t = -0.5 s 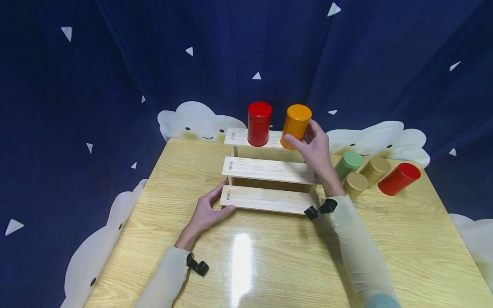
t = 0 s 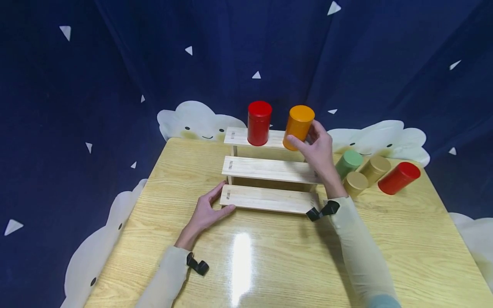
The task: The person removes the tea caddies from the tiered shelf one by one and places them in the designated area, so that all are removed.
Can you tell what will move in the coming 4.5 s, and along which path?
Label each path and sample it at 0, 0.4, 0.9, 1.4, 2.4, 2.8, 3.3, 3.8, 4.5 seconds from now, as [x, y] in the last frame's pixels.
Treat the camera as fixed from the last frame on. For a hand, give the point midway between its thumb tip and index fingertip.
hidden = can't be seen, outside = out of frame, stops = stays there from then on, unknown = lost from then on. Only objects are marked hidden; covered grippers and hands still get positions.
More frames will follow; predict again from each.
orange cylindrical tea caddy: [297, 127] [302, 131] [318, 140] [333, 150] [368, 165] [381, 169] [394, 174] [398, 178] [387, 189]
right hand: [296, 127] [301, 132] [315, 141] [330, 151] [366, 163] [378, 168] [391, 172] [394, 177] [386, 187]

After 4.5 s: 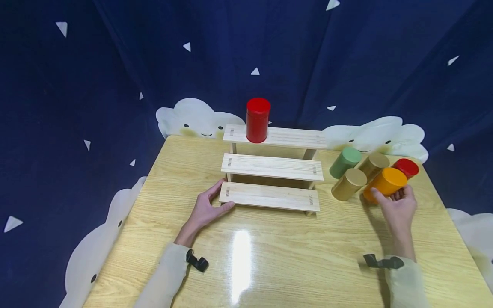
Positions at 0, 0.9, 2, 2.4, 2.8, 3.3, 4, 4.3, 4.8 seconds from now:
right hand: [385, 184] [379, 188] [393, 176] [390, 171] [367, 163] [333, 153] [306, 141] [297, 137] [278, 131]

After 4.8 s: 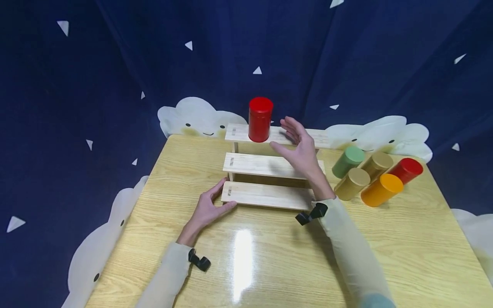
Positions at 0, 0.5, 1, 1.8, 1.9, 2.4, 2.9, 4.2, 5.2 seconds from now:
red cylindrical tea caddy: [260, 120] [260, 120] [260, 119] [264, 121] [266, 122] [276, 127] [283, 131] [337, 155] [370, 172]
right hand: [280, 131] [265, 123] [259, 119] [264, 119] [265, 120] [274, 125] [281, 130] [336, 152] [370, 168]

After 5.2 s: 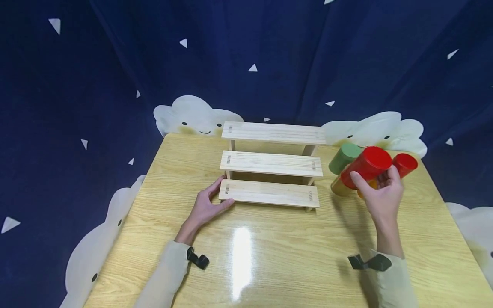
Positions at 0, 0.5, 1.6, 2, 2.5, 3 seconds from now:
red cylindrical tea caddy: [366, 168] [386, 179] [408, 198] [409, 197] [405, 195] [406, 193]
right hand: [365, 164] [384, 175] [407, 195] [409, 194] [404, 191] [402, 191]

